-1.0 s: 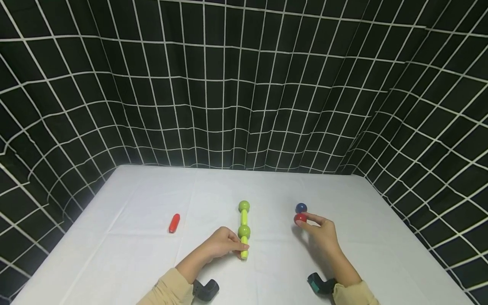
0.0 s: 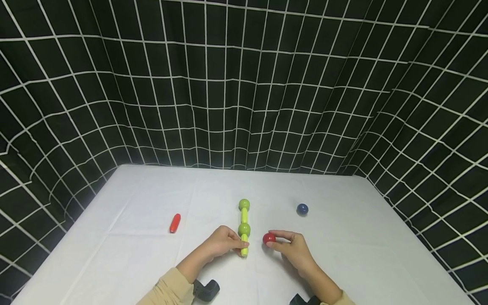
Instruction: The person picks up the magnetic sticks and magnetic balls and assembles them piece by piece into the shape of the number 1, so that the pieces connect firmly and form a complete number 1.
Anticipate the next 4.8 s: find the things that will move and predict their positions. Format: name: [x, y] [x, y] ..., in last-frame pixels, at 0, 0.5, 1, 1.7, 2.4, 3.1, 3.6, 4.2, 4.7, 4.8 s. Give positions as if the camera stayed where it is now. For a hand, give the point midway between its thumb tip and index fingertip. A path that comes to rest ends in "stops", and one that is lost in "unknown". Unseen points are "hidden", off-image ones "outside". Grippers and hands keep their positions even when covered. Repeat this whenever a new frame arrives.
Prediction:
red magnetic ball: [269, 240] [254, 255] [248, 263] stops
left hand: [250, 248] [251, 247] [250, 247] [250, 247] [251, 247] [249, 245] [237, 230] [207, 211] [179, 213] [178, 216]
right hand: [272, 239] [258, 256] [251, 263] stops

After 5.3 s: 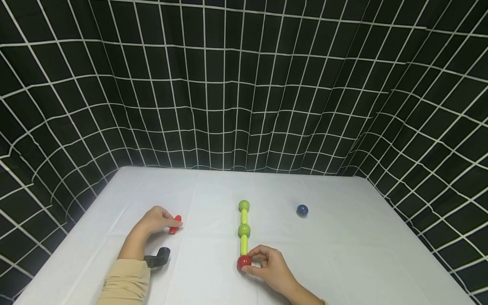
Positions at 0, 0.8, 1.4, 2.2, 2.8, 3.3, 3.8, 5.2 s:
red magnetic ball: [244, 263] [244, 262] [244, 261] [242, 252] [241, 244] [240, 241] stops
red magnetic stick: [175, 225] [176, 223] [184, 222] [197, 227] [204, 235] [215, 241] [226, 252] [231, 253]
green magnetic ball-and-stick chain: [244, 230] [244, 230] [244, 228] [242, 221] [242, 216] stops
left hand: [181, 226] [181, 223] [188, 222] [202, 228] [211, 236] [221, 242] [232, 254] [237, 255]

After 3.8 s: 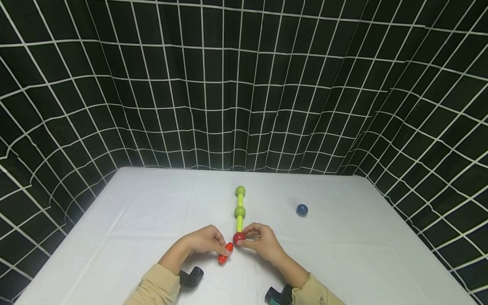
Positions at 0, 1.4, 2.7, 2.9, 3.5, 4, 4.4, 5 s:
red magnetic stick: [226, 252] [230, 254] [237, 256] stops
left hand: [231, 254] [236, 255] [243, 256] stops
right hand: [244, 238] [244, 238] [244, 238] [244, 238] [250, 230] [271, 215] [287, 209] [303, 206]

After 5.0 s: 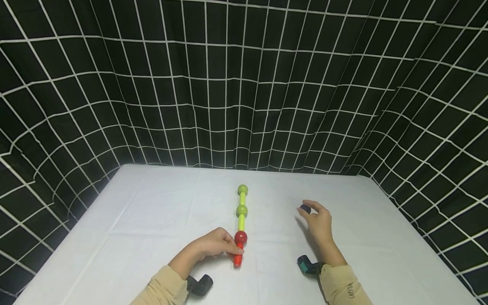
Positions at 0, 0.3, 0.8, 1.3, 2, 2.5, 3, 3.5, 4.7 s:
blue magnetic ball: [305, 209] [306, 209] [294, 207] [289, 208] [286, 216] [275, 229] [263, 246] [253, 259] [236, 270]
right hand: [306, 206] [309, 207] [302, 208] [292, 207] [290, 214] [278, 229] [265, 246] [256, 260] [240, 273]

